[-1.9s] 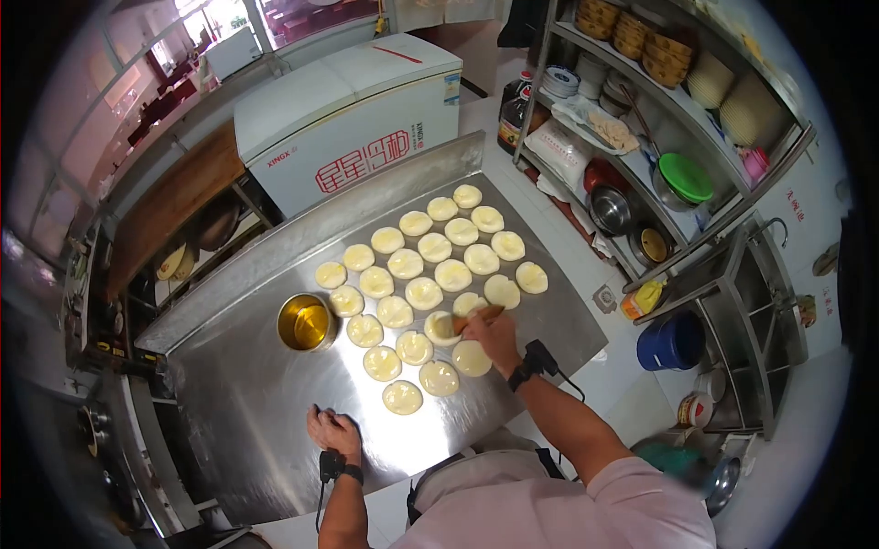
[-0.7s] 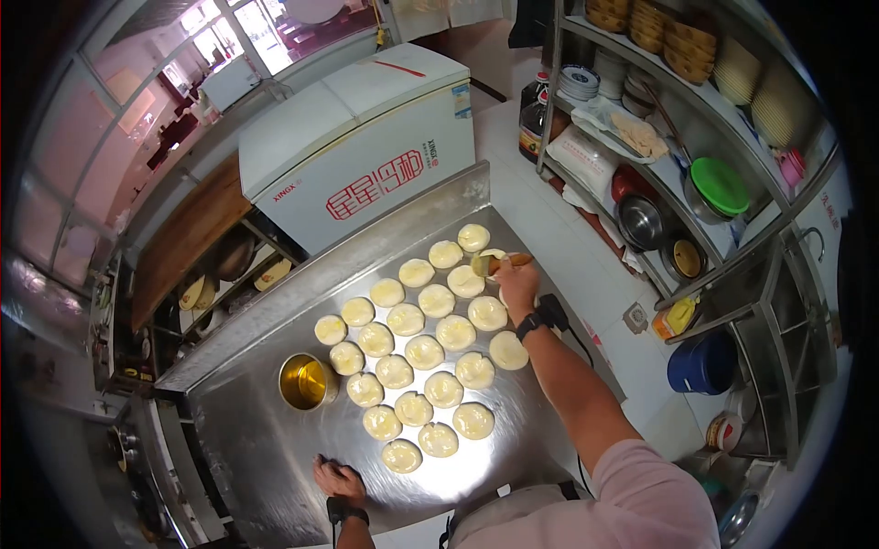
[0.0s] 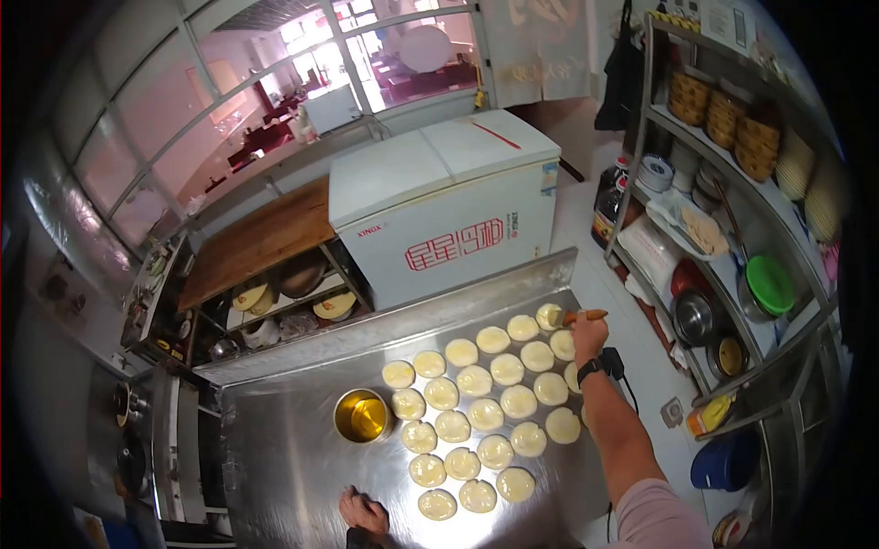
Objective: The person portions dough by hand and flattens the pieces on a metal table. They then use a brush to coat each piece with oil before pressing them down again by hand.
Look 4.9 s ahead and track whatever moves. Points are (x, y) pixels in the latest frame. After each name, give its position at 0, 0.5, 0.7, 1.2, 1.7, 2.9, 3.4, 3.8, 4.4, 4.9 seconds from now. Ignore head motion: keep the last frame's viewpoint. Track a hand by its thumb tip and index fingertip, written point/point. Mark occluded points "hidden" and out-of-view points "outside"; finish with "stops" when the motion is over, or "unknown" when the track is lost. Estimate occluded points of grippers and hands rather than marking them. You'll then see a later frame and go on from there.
wooden-handled pastry brush: (574, 317) (419, 381) (365, 408) (359, 424) (331, 400) stops
right hand: (583, 312)/(580, 318) (441, 365)/(439, 370) (384, 389)/(384, 392) (399, 418)/(403, 416) (361, 423)/(363, 407) (404, 396)/(409, 361) (502, 343)/(516, 309) (528, 333)/(540, 301) (481, 352)/(488, 320) (549, 374)/(554, 341)

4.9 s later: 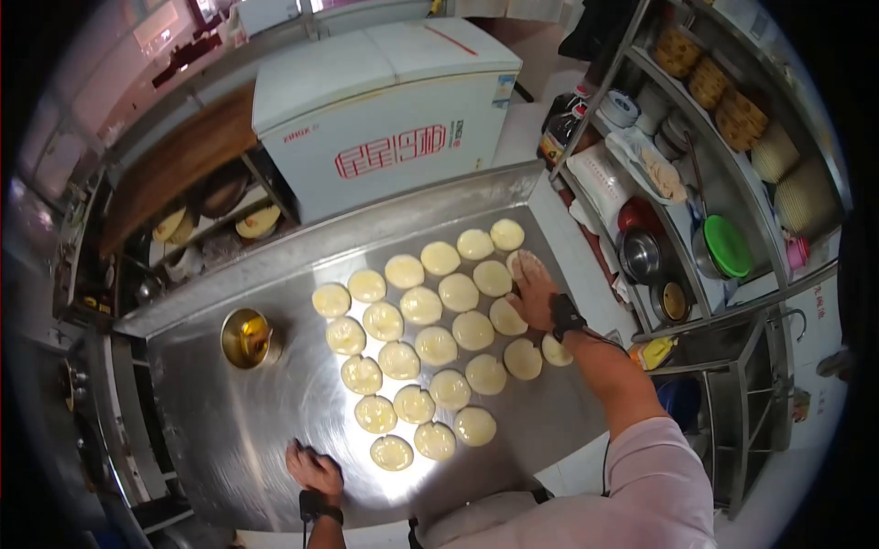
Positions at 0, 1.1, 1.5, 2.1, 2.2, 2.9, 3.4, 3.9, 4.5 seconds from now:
small scrap of dough: hidden hidden hidden hidden hidden (319, 479) (341, 468) (358, 485) (397, 495)
left hand: (318, 456)/(309, 452) (317, 457)/(311, 453) (317, 456)/(311, 451) (317, 457)/(312, 456) (317, 458)/(314, 457) (325, 484)/(315, 472) (345, 469)/(344, 460) (361, 488)/(360, 480) (395, 496)/(394, 489)
right hand: (507, 300)/(514, 264) (463, 391)/(463, 355) (534, 339)/(547, 306) (354, 474)/(344, 437) (374, 455)/(366, 422) (445, 413)/(451, 376) (466, 427)/(471, 401) (509, 441)/(516, 424) (423, 505)/(418, 487)

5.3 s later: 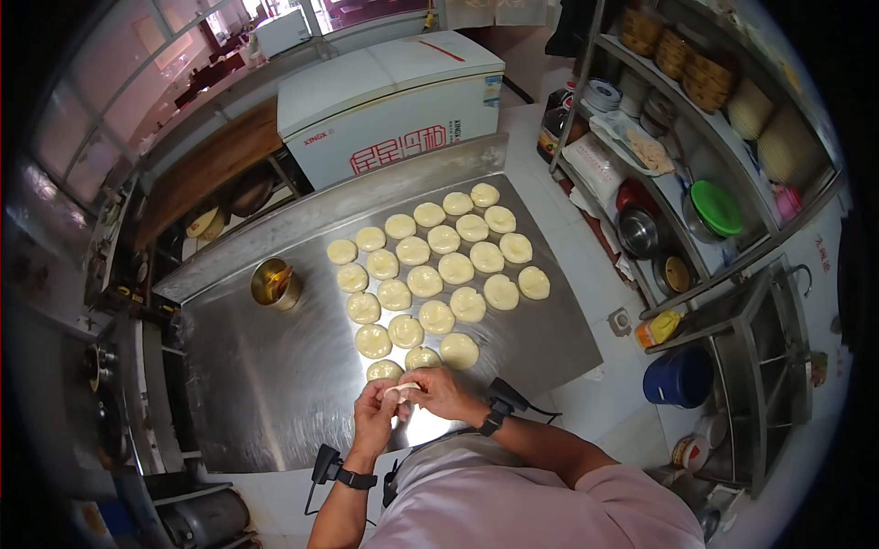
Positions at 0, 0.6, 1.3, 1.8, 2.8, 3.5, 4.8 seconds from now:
small scrap of dough: (402, 390) (398, 398) (362, 419) (354, 444) (362, 417) (411, 397) (393, 416)
left hand: (398, 391)/(398, 389) (398, 396)/(399, 396) (366, 415)/(366, 418) (360, 440)/(359, 438) (371, 419)/(357, 398) (414, 403)/(407, 394) (397, 414)/(393, 407)
right hand: (404, 392)/(399, 387) (405, 401)/(400, 397) (396, 432)/(391, 431) (382, 375)/(386, 371) (371, 418)/(366, 406) (412, 392)/(414, 390) (435, 313)/(439, 310)

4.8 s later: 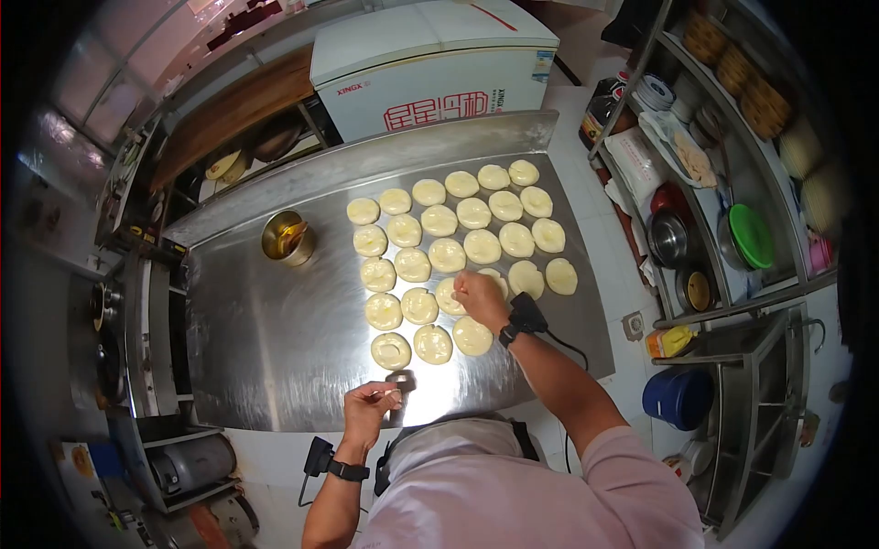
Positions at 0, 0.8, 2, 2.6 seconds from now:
small scrap of dough: (393, 397) (404, 382) (568, 274) hidden
left hand: (397, 395)/(395, 387) (405, 388)/(399, 366) (362, 417)/(358, 411) (380, 415)/(374, 409)
right hand: (454, 293)/(459, 289) (424, 361)/(421, 349) (572, 280)/(571, 275) (563, 298)/(562, 285)

